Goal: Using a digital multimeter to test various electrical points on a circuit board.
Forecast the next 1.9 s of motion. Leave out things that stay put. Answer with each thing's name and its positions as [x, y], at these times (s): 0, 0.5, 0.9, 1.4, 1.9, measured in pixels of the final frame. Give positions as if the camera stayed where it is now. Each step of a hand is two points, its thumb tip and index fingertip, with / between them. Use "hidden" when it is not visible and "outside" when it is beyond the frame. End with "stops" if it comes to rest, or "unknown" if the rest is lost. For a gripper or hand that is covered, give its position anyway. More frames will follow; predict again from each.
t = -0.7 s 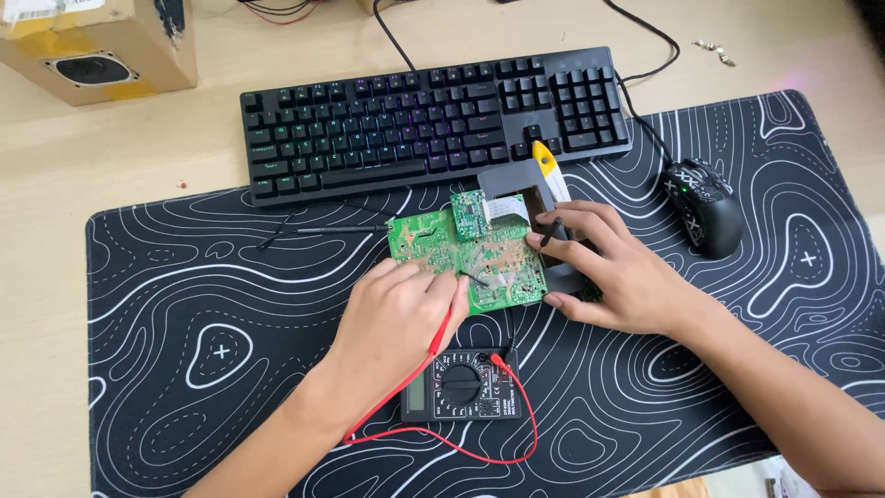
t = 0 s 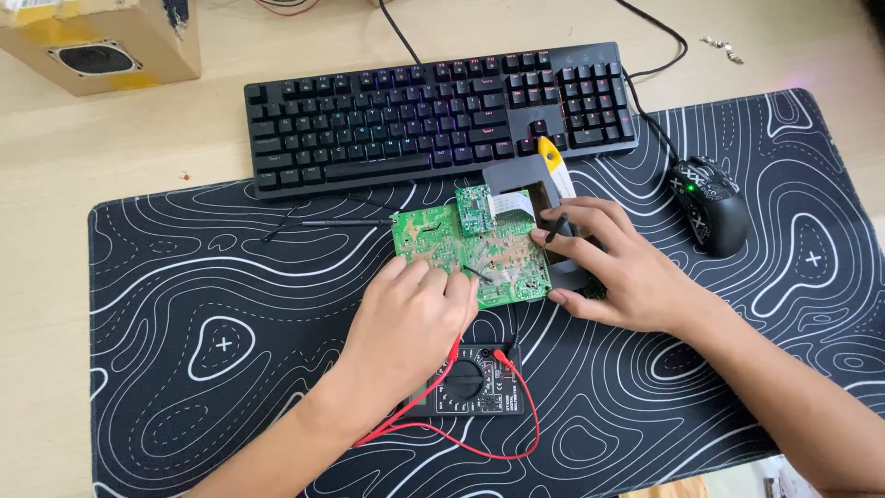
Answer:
red multimeter probe: [458, 332] [467, 348] [442, 329] [340, 258] [341, 293]
left hand: [466, 290]/[450, 295] [463, 284]/[450, 300] [458, 283]/[445, 300] [373, 222]/[377, 299] [376, 266]/[356, 336]

